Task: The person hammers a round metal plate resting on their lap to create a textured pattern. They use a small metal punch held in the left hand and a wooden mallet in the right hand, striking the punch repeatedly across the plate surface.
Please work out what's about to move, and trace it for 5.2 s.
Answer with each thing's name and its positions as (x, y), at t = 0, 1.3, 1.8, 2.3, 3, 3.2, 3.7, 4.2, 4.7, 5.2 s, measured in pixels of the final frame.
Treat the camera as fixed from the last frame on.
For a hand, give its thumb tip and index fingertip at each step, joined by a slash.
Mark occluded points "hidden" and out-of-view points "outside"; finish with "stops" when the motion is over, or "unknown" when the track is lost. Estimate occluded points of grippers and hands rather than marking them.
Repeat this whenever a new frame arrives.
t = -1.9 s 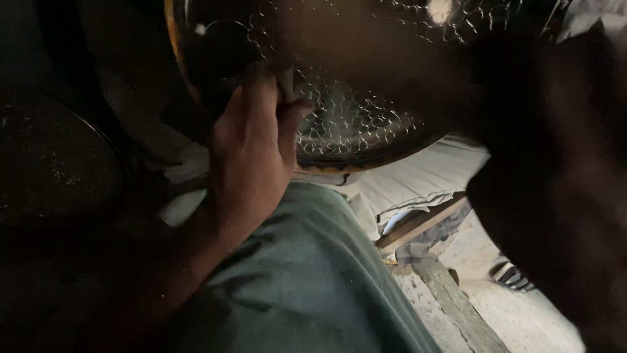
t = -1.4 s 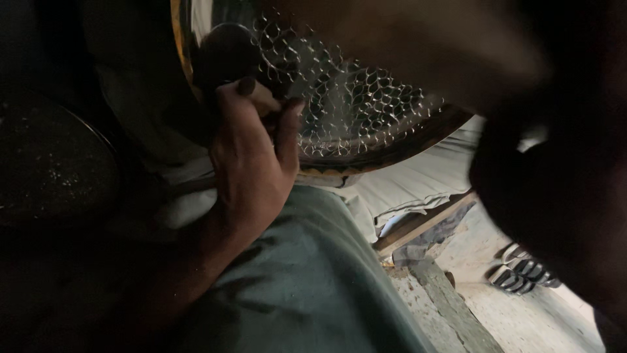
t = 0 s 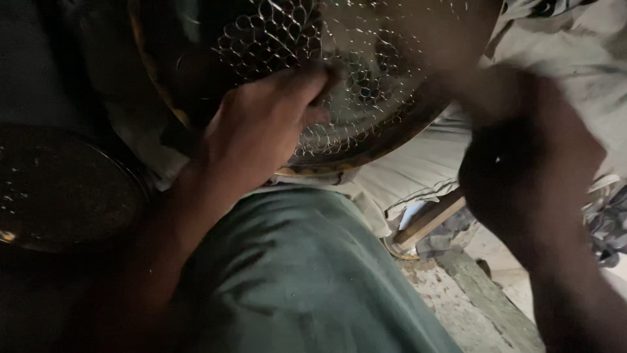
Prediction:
round hammered metal plate: (313, 39) (313, 39) (313, 39) (313, 39) (302, 59) (266, 51) (264, 31) (286, 37) stops
small metal punch: (321, 86) (297, 86) (357, 103) (361, 120) (82, 33) (45, 15) outside (52, 121) (99, 98) (96, 86)
wooden mallet stick: (475, 78) outside (502, 162) (519, 190) (332, 297) (332, 297) (332, 297) (357, 242) (598, 213) (574, 182)
left hand: (317, 99)/(330, 74) (322, 110)/(299, 91) (338, 114)/(360, 101) (332, 122)/(351, 111) (118, 75)/(80, 34) (82, 44)/(51, 15) (52, 56)/(6, 23) (110, 128)/(80, 112) (155, 120)/(124, 99) (152, 110)/(126, 88)
right hand: (500, 115)/(485, 86) (502, 124)/(522, 77) (475, 177)/(478, 145) (454, 188)/(466, 178) (413, 132)/(418, 126) (395, 101)/(401, 93) (307, 147)/(385, 104) (374, 143)/(393, 115) (626, 201)/outside (520, 105)/(589, 100)

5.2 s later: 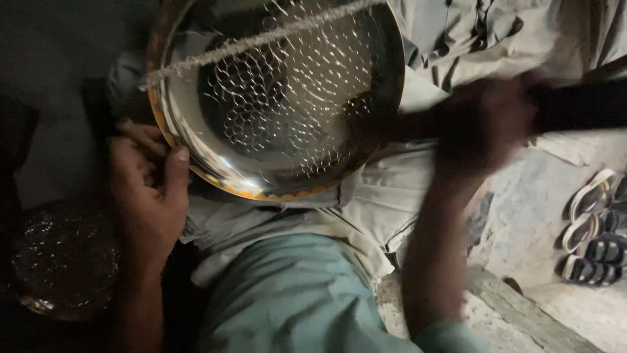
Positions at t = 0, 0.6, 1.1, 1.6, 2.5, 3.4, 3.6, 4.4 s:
small metal punch: (143, 138) (166, 156) (124, 76) (150, 185) (144, 174) (358, 162) (326, 116) (120, 150)
wooden mallet stick: (490, 116) (451, 197) (439, 189) (430, 179) (430, 174) (447, 195) (447, 187) (349, 198)
left hand: (183, 151)/(163, 138) (204, 165)/(183, 145) (188, 90)/(124, 62) (148, 172)/(133, 165) (185, 174)/(155, 169) (347, 177)/(372, 152) (316, 137)/(327, 110) (160, 157)/(127, 140)
right hand: (466, 96)/(514, 81) (449, 190)/(459, 182) (413, 189)/(429, 180) (407, 184)/(429, 170) (408, 185)/(428, 175) (412, 217)/(434, 195) (409, 205)/(430, 189) (387, 147)/(389, 129)

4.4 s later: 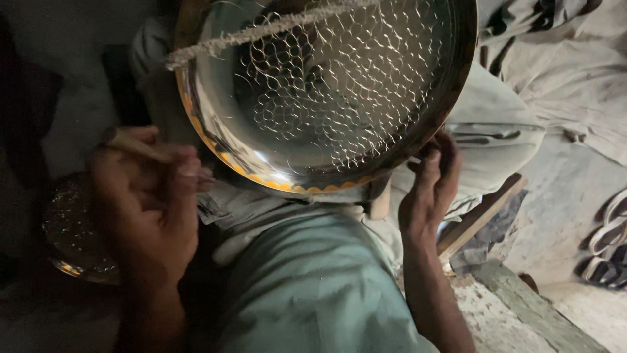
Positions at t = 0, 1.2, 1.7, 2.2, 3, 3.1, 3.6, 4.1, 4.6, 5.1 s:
small metal punch: (147, 150) (290, 144) (289, 150) (290, 154) (353, 128) (361, 133) (335, 105) (310, 123) (345, 130) (380, 172)
wooden mallet stick: (380, 199) (440, 75) (453, 71) (463, 78) (481, 143) (494, 149) (495, 177) (499, 116) (493, 138) (452, 205)
left hand: (188, 158)/(154, 137) (315, 151)/(281, 135) (317, 149)/(298, 158) (321, 151)/(291, 148) (347, 151)/(349, 123) (347, 151)/(362, 130) (355, 136)/(347, 101) (336, 144)/(315, 115) (348, 156)/(348, 121) (363, 181)/(380, 170)
right hand: (429, 148)/(432, 126) (445, 91)/(406, 39) (416, 76)/(377, 46) (425, 87)/(384, 37) (500, 175)/(501, 129) (486, 192)/(501, 147) (448, 219)/(484, 196) (479, 151)/(506, 112) (476, 182)/(492, 133) (424, 224)/(443, 208)

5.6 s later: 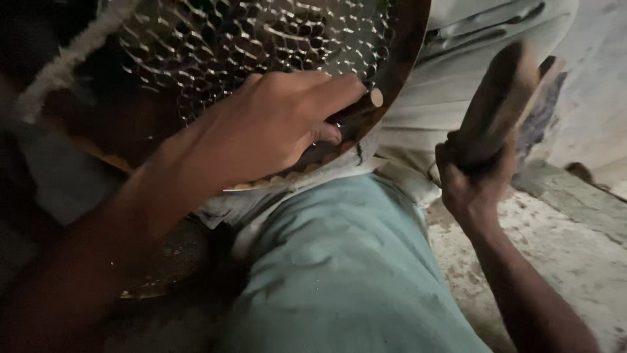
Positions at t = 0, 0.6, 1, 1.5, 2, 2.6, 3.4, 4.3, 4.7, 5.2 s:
small metal punch: (357, 107) (353, 113) (356, 99) hidden hidden (292, 72) (318, 77) (392, 99) (403, 117) (365, 79)
wooden mallet stick: (490, 118) (505, 136) (497, 137) (502, 114) (549, 54) outside outside (505, 98) (474, 122) (521, 70)
left hand: (339, 135)/(352, 101) (300, 114)/(334, 85) (308, 109)/(337, 82) (323, 104)/(348, 82) (335, 90)/(367, 43) (322, 90)/(291, 68) (338, 97)/(321, 64) (360, 95)/(391, 78) (362, 108)/(389, 101) (342, 101)/(346, 77)
right hand: (444, 146)/(476, 128) (451, 159)/(474, 137) (459, 161)/(480, 135) (457, 150)/(479, 116) (465, 113)/(491, 68) (474, 56)/outside (515, 44)/outside (468, 137)/(504, 108) (466, 140)/(497, 115) (490, 106)/(503, 61)

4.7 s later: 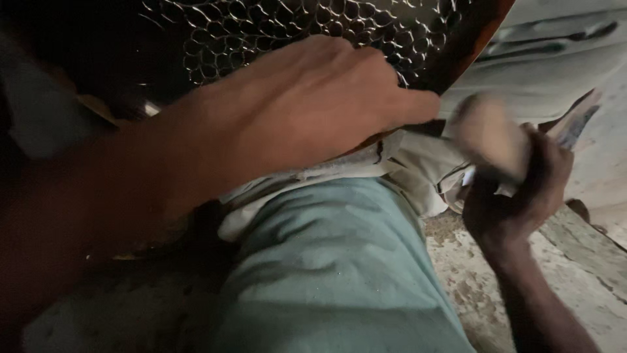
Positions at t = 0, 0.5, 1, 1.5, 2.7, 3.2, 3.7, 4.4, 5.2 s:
small metal punch: (426, 127) (392, 70) (333, 54) (283, 59) (419, 85) (445, 82) (431, 103) (365, 49) (291, 67)
wooden mallet stick: (500, 147) (581, 98) (620, 30) outside (537, 140) (504, 140) (551, 146) (536, 45) (477, 32)
left hand: (379, 106)/(413, 103) (358, 92)/(370, 63) (339, 83)/(330, 37) (327, 68)/(291, 53) (391, 124)/(398, 77) (408, 77)/(449, 61) (377, 79)/(410, 75) (347, 88)/(351, 42) (321, 84)/(285, 34)
right hand: (484, 165)/(531, 146) (527, 133)/(564, 83) (571, 106)/(596, 25) (572, 69)/outside (509, 146)/(545, 110) (463, 169)/(509, 145) (495, 144)/(552, 128) (502, 112)/(536, 56) (518, 80)/(530, 10)

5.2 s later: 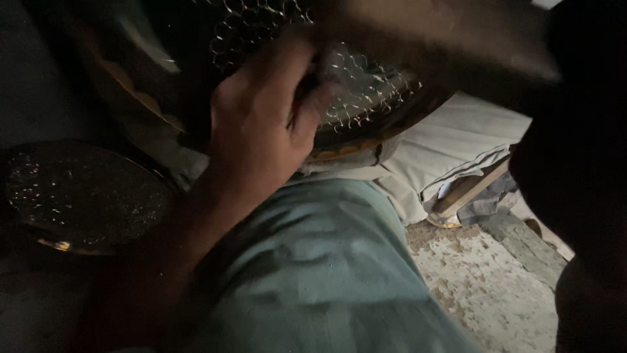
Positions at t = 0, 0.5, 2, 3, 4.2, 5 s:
small metal punch: (315, 64) (275, 54) (321, 34) (277, 36) (397, 34) (273, 40)
wooden mallet stick: (480, 54) outside (561, 27) outside (612, 54) outside
left hand: (339, 83)/(315, 32) (319, 72)/(282, 36) (324, 57)/(330, 16) (313, 52)/(284, 34) (369, 48)/(416, 9) (314, 55)/(282, 36)
right hand: (510, 98)/(526, 40) (532, 65)/outside (532, 50)/outside outside (522, 104)/(595, 44) outside

